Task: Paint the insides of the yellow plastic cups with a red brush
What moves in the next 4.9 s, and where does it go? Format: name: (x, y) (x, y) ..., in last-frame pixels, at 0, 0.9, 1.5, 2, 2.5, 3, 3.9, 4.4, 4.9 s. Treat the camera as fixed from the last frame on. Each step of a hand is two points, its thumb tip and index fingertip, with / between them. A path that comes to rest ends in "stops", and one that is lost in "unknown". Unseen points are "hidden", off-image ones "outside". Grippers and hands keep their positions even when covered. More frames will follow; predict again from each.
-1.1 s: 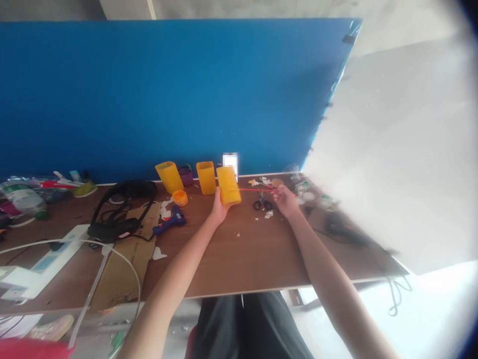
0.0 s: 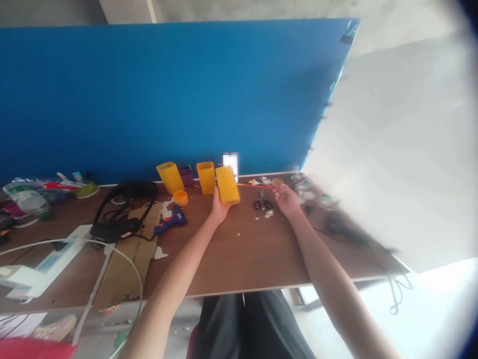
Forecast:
left hand: (215, 188)/(228, 184) (220, 187)/(229, 183) (225, 187)/(230, 184) (225, 188)/(230, 185) (225, 188)/(230, 185) (225, 188)/(231, 185) (225, 187)/(230, 184) (227, 188)/(231, 185) (229, 189)/(233, 187)

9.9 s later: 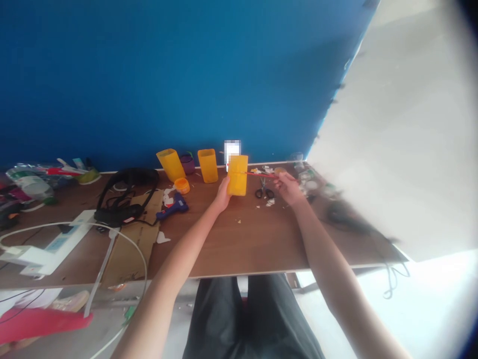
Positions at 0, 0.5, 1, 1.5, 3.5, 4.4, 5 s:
red paintbrush: (267, 176) (274, 175) (272, 176) (276, 175) (266, 149) (260, 138) (253, 148)
right hand: (279, 173)/(277, 177) (286, 168)/(281, 177) (285, 169)/(281, 176) (291, 166)/(284, 174) (260, 148)/(264, 153) (251, 137)/(258, 149) (244, 147)/(251, 158)

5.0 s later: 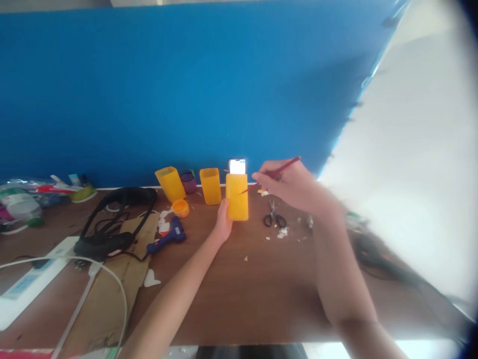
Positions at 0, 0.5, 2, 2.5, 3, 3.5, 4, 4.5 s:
red paintbrush: (267, 177) (264, 186) (266, 170) (262, 189) (268, 172) (269, 175) (270, 181) (268, 171)
right hand: (256, 175)/(265, 189) (250, 185)/(262, 199) (255, 168)/(258, 181) (249, 191)/(264, 205) (257, 170)/(263, 184) (257, 174)/(265, 188) (256, 182)/(268, 196) (258, 169)/(261, 181)

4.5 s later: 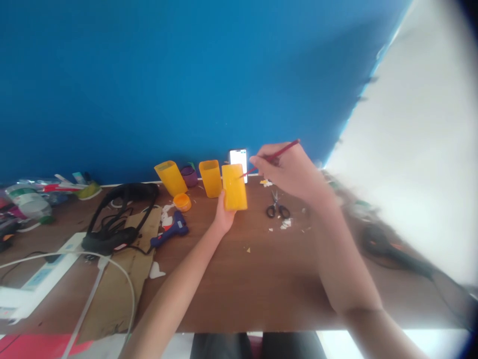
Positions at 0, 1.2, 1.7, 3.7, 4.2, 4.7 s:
red paintbrush: (267, 161) hidden (273, 154) (274, 147) hidden hidden

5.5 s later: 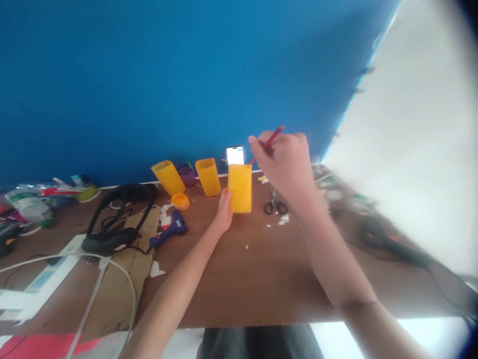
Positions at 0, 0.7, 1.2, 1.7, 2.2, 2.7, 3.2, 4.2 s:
right hand: (252, 138)/(268, 162) (242, 140)/(259, 163) (257, 133)/(272, 158) (245, 138)/(260, 163) stops

